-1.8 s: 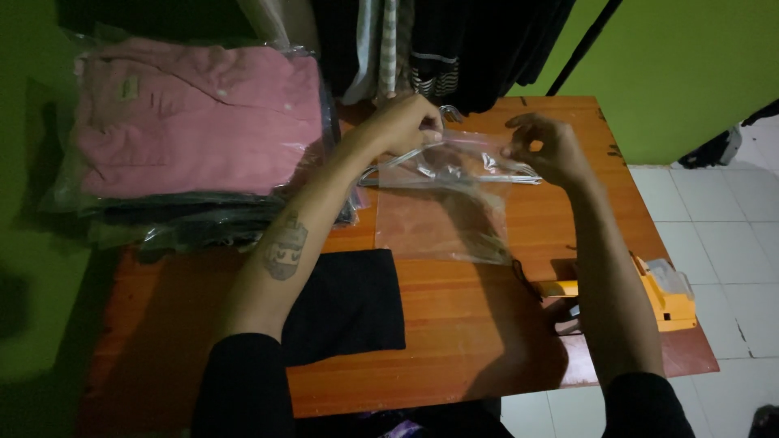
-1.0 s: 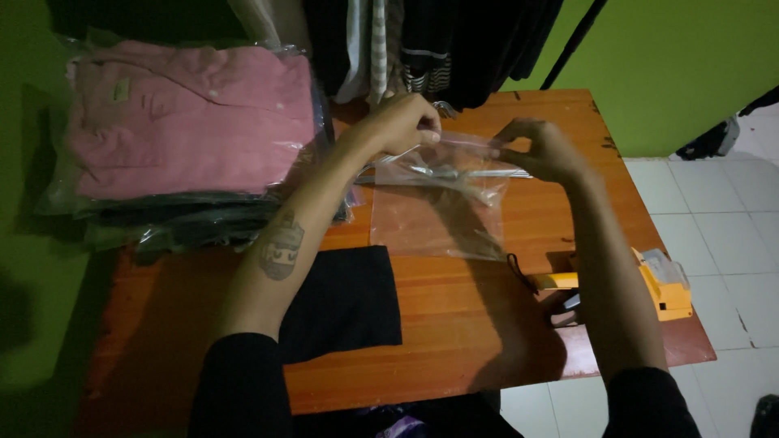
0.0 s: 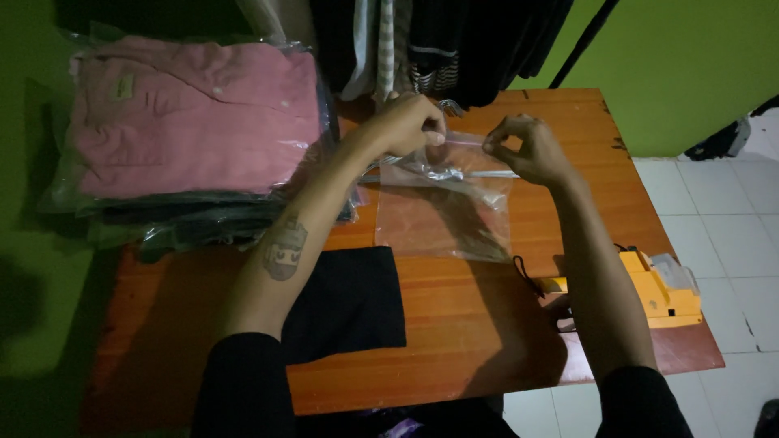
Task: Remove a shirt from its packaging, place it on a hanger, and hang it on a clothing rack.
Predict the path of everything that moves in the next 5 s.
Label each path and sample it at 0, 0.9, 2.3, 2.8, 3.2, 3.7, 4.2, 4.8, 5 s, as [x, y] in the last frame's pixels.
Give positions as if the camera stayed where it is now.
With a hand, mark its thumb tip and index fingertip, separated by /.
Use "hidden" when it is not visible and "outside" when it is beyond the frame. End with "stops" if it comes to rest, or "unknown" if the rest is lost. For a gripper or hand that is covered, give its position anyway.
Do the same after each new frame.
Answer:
clear plastic zip bag: [446, 197] [445, 203] [468, 197] [488, 186] [544, 166] [583, 159] [596, 148] [596, 173] [591, 169]
left hand: [444, 144]/[443, 138] [450, 153]/[447, 148] [461, 148]/[456, 150] [489, 118]/[488, 120] [504, 91]/[503, 86] [552, 100]/[548, 99] [563, 91]/[556, 74] [548, 176]/[550, 156] [548, 177]/[542, 149]
right hand: [488, 152]/[490, 147] [477, 158]/[480, 148] [485, 158]/[483, 154] [548, 145]/[546, 139] [645, 115]/[645, 110] [737, 111]/[762, 99] [571, 227]/[560, 212] [555, 238]/[557, 218] [558, 240]/[560, 219]

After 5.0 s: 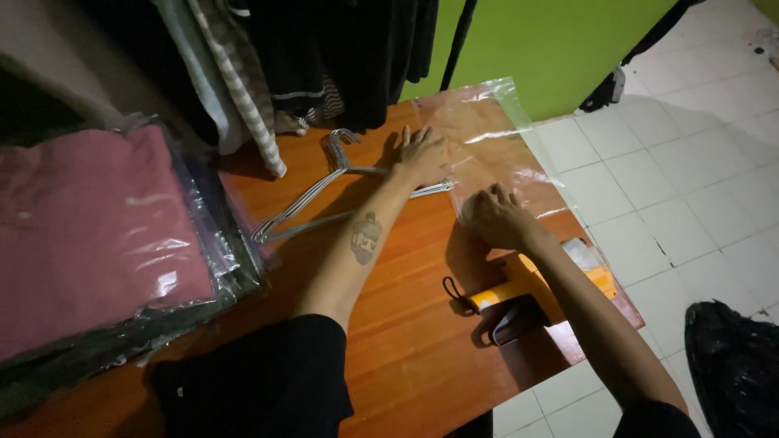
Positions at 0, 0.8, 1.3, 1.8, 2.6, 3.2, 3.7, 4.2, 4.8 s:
folded black garment: [207, 370] [207, 370] [207, 370] [207, 370] [207, 370] [240, 409] [357, 340] [340, 303] [339, 300]
left hand: [457, 165]/[447, 137] [445, 192]/[438, 170] [447, 189]/[441, 158] [465, 188]/[457, 162] [350, 214]/[370, 180] [277, 332]/[277, 306] [351, 305]/[324, 276] [330, 230]/[335, 210] [344, 218]/[335, 212]
right hand: [483, 223]/[481, 202] [479, 220]/[467, 185] [477, 218]/[466, 184] [472, 214]/[468, 199] [386, 236]/[375, 224] [354, 297]/[334, 278] [415, 267]/[414, 234] [394, 249]/[399, 205] [388, 232]/[397, 192]

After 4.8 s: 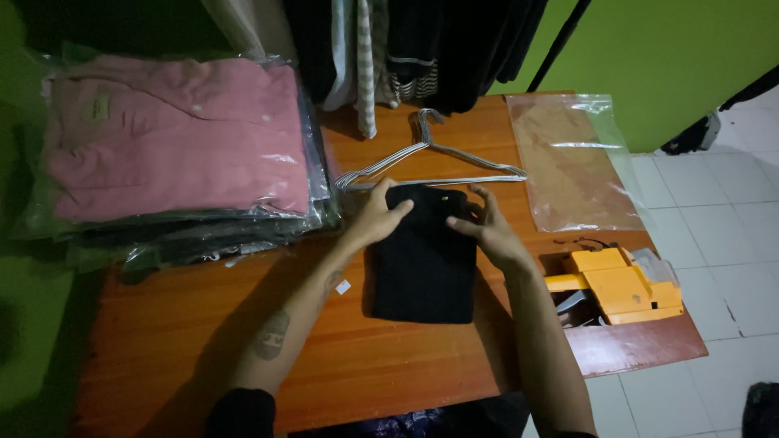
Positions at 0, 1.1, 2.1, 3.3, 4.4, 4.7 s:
folded black garment: [424, 255] [419, 254] [418, 280] stops
yellow price label gun: [615, 286] [615, 286] [615, 286] [537, 176] [389, 196] [386, 197]
left hand: [411, 200]/[403, 194] [425, 231]/[423, 197] [485, 266]/[486, 234] [467, 209]/[463, 174] [314, 211]/[321, 175] [313, 213]/[319, 175]
right hand: [452, 221]/[466, 188] [431, 222]/[437, 194] [617, 221]/[623, 209] [631, 183]/[636, 157] [466, 216]/[463, 187] [464, 216]/[464, 187]

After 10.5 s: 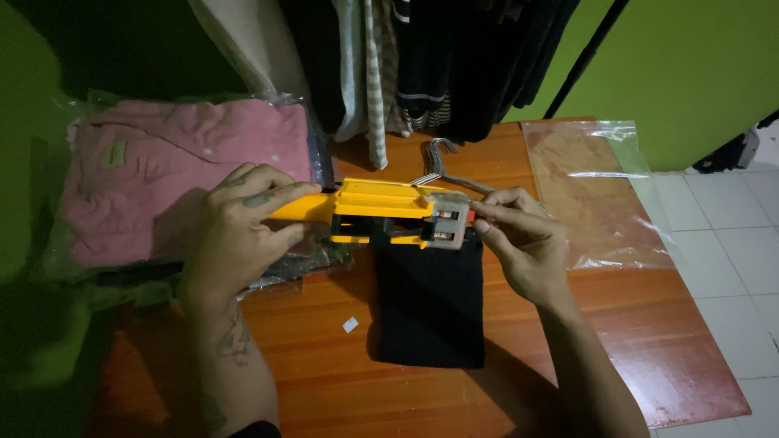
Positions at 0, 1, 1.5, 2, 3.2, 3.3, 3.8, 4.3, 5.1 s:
right hand: [477, 227]/[474, 206] [484, 216]/[476, 203] [485, 218]/[479, 204] [480, 222]/[478, 204] [484, 218]/[480, 201] [485, 215]/[481, 199] [483, 219]/[485, 202] [487, 215]/[489, 204] [484, 220]/[492, 204]

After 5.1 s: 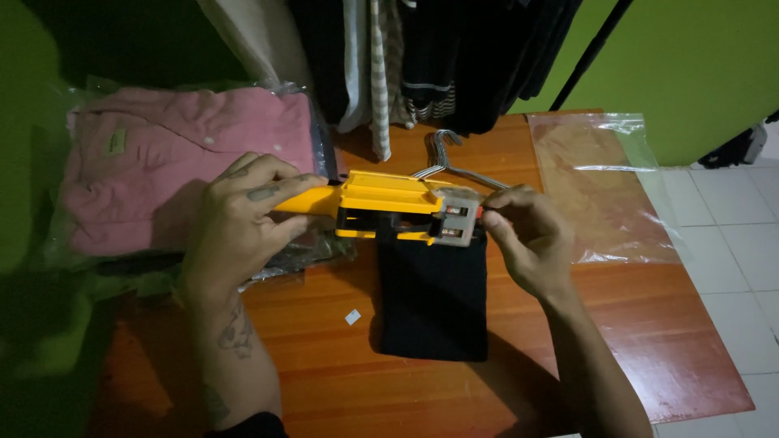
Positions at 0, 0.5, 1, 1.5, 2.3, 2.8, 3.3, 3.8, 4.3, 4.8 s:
yellow price label gun: [388, 207] [388, 206] [391, 207] [386, 205] [384, 197] [383, 195] [389, 191] [402, 194] [391, 190] [389, 190]
left hand: [306, 222]/[320, 179] [307, 221]/[321, 179] [305, 218]/[322, 180] [298, 217]/[318, 177] [294, 206]/[311, 171] [292, 206]/[309, 170] [301, 201]/[314, 167] [311, 202]/[326, 172] [304, 204]/[316, 167] [303, 205]/[316, 168]
right hand: [490, 216]/[498, 200] [491, 206]/[493, 204] [490, 215]/[491, 206] [507, 209]/[506, 195] [481, 227]/[501, 184] [483, 225]/[489, 187] [478, 221]/[504, 169] [464, 232]/[491, 173] [478, 216]/[486, 197] [477, 214]/[482, 195]

